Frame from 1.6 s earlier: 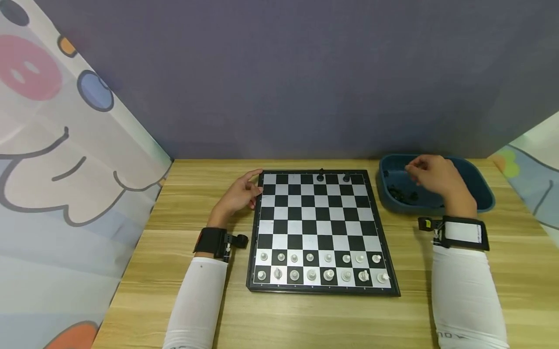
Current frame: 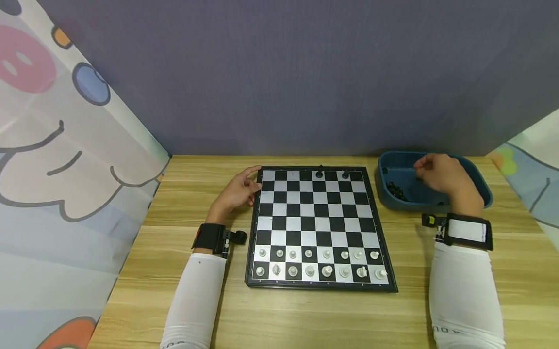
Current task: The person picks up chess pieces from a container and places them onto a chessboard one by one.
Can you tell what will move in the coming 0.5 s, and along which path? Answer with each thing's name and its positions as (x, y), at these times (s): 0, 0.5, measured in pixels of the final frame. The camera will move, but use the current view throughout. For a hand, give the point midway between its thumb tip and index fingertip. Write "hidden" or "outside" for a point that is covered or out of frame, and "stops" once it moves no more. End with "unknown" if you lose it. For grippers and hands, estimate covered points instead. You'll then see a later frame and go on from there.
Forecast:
black chess pawn: (417, 174) (389, 165)
right hand: (423, 170) (394, 161)

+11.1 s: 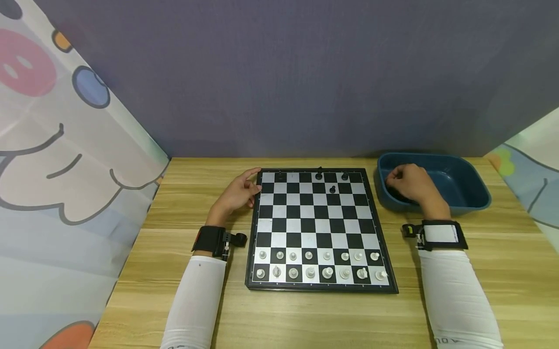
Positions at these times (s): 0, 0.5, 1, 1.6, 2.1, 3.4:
tall black chess piece: hidden (393, 177) (391, 167) (386, 163) (370, 164) (335, 166)
right hand: (393, 180) (396, 173) (396, 164) (390, 163) (375, 162) (341, 163)

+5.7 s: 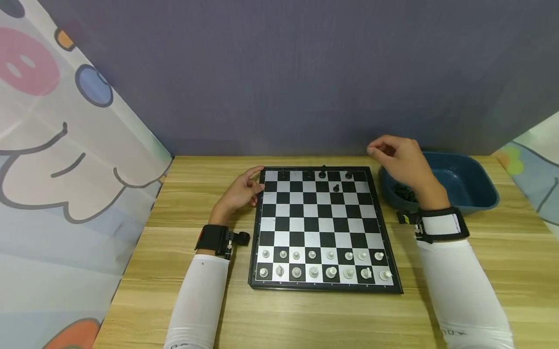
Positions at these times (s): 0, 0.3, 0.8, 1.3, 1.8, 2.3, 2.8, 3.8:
small black chess piece: hidden hidden hidden (400, 188) (402, 182) (403, 173) (402, 166) (400, 158)
right hand: (372, 148) (399, 161) (409, 180) (409, 188) (409, 183) (409, 168) (408, 164) (406, 155)

